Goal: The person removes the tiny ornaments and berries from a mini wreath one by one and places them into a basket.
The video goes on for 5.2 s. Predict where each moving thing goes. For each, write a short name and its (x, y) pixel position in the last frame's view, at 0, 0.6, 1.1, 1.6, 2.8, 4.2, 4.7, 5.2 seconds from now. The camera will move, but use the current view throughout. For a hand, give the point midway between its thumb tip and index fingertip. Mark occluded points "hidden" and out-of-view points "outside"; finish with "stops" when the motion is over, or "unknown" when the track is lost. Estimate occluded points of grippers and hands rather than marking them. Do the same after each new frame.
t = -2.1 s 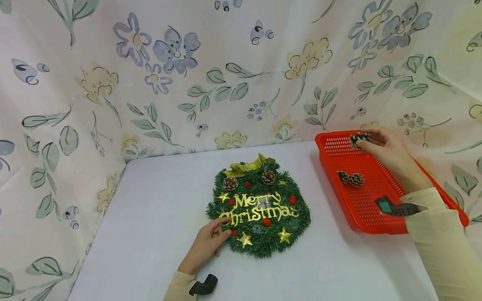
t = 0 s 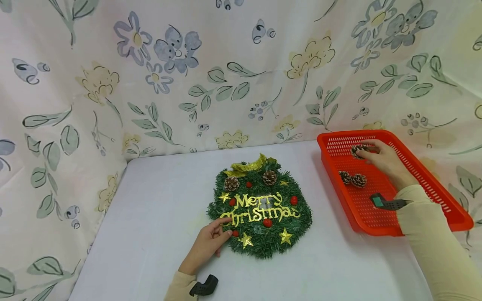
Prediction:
white-tipped brown pine cone: (359, 151) (357, 155) (356, 157) (355, 161) (352, 168) (352, 170) stops
right hand: (359, 146) (358, 151) (358, 153) (356, 156) (353, 164) (354, 165) (354, 164) (356, 155)

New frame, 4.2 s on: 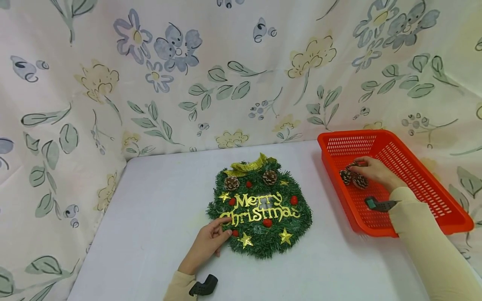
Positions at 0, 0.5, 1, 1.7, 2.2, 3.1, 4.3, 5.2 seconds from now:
right hand: (354, 165) (355, 164) (356, 155) (342, 138) (323, 133) (294, 131) (274, 140) (271, 154)

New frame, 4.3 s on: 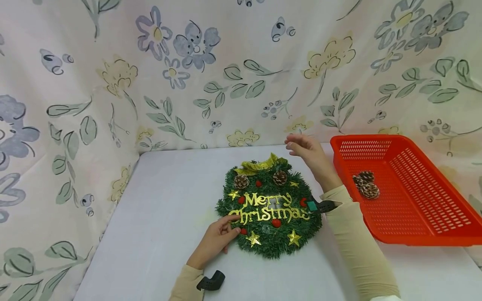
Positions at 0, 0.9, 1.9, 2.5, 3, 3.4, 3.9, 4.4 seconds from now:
right hand: (287, 140) (283, 154) (284, 161) (283, 165) (281, 169) (280, 173) stops

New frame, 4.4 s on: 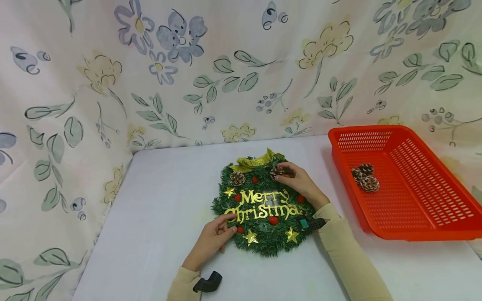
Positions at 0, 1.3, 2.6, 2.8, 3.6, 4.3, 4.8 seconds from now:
white-tipped brown pine cone: (276, 172) (278, 171) (291, 160) (293, 159) (310, 156) (332, 153) (341, 148)
left hand: (238, 223) (238, 224) (228, 215) stops
right hand: (276, 172) (278, 169) (292, 157) (294, 156) (310, 152) (333, 150) (342, 146)

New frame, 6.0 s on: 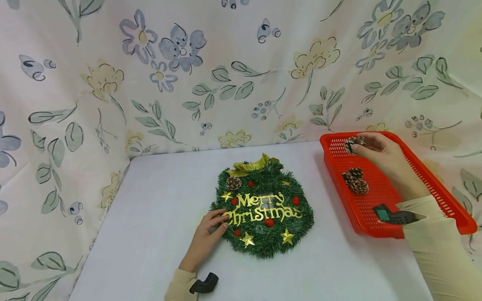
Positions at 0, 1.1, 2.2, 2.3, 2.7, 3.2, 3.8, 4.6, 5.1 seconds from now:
white-tipped brown pine cone: (353, 145) (367, 148) (372, 163) (372, 165) (373, 168) (373, 173) (374, 177) (371, 181) (372, 183)
right hand: (355, 140) (367, 143) (373, 159) (376, 161) (376, 165) (377, 171) (375, 176) (375, 174) (377, 161)

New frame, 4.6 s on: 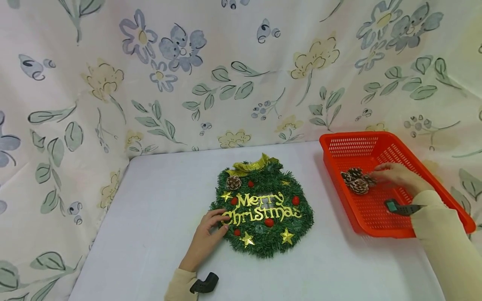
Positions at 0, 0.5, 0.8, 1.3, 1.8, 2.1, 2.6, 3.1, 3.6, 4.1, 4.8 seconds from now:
right hand: (374, 174) (376, 161) (370, 144) (352, 128) (333, 120) (322, 119) (296, 116) (275, 115) (259, 120) (247, 124) (236, 136)

